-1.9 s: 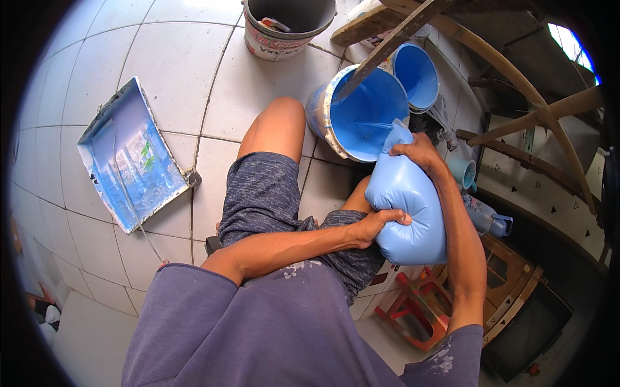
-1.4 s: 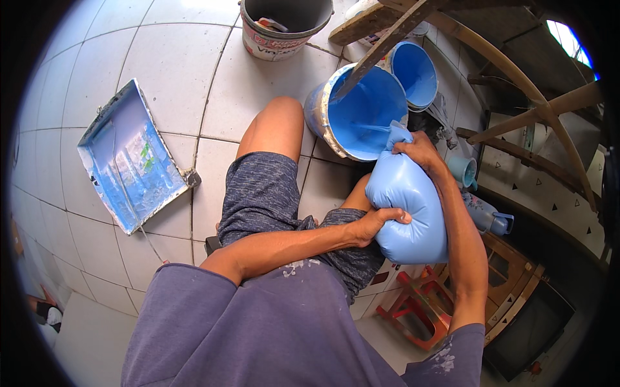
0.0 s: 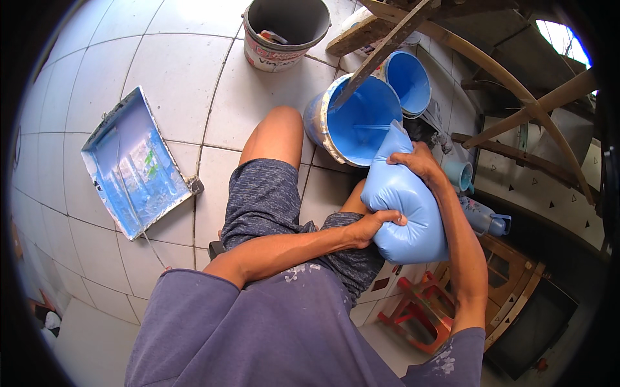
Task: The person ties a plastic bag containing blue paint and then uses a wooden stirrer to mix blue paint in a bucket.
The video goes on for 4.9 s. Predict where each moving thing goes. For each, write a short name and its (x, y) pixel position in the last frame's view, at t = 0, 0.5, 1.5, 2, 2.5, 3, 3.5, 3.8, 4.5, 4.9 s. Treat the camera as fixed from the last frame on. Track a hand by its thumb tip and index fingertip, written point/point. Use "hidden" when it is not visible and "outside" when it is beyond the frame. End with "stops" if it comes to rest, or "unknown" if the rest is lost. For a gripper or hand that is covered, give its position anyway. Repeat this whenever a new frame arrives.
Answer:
right hand: (391, 161)/(399, 155) (393, 158)/(396, 157) (388, 161)/(395, 159) (393, 161)/(398, 161) (395, 161)/(397, 163) (395, 161)/(397, 162) (385, 165)/(390, 163) (386, 167)/(394, 163) stops

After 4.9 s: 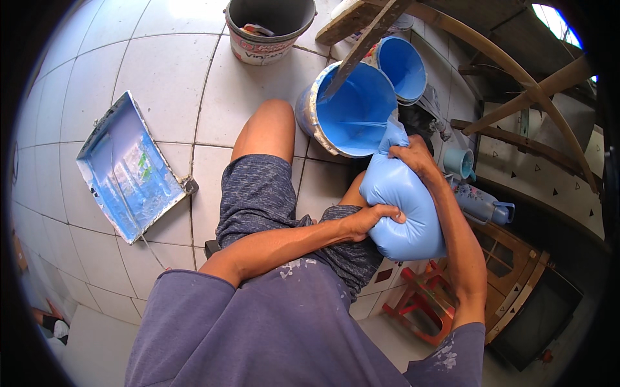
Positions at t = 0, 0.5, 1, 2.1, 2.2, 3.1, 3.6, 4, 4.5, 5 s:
right hand: (389, 153)/(393, 152) (376, 152)/(383, 150) (382, 153)/(390, 147) (385, 145)/(393, 146) (384, 145)/(393, 145) (389, 149)/(392, 149) (388, 143)/(393, 141) (410, 135)/(405, 136) (417, 135)/(412, 135) (412, 129)/(411, 130)

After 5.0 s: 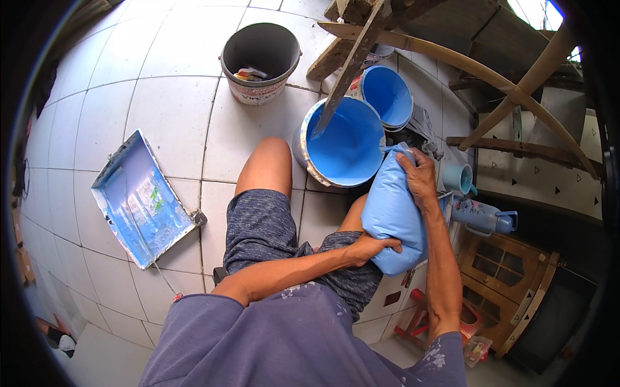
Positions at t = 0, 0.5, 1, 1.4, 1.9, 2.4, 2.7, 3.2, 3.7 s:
plastic bag of blue paint: (394, 214) (393, 213) (414, 228) (397, 230) (374, 205) (415, 224) (463, 254) (454, 271) (404, 244)
left hand: (399, 248)/(398, 240) (399, 250)/(395, 235) (403, 259)/(393, 228) (387, 252)/(384, 240) (383, 233)/(389, 229) (394, 238)/(392, 215) (426, 241)/(438, 220) (426, 266)/(436, 247) (395, 222)/(398, 218)
right hand: (399, 155)/(399, 156) (399, 154)/(399, 156) (455, 193)/(452, 197) (426, 185)/(425, 188) (371, 145)/(379, 151) (463, 198)/(461, 204) (513, 270)/(507, 272) (491, 285)/(488, 285) (419, 253)/(416, 256)

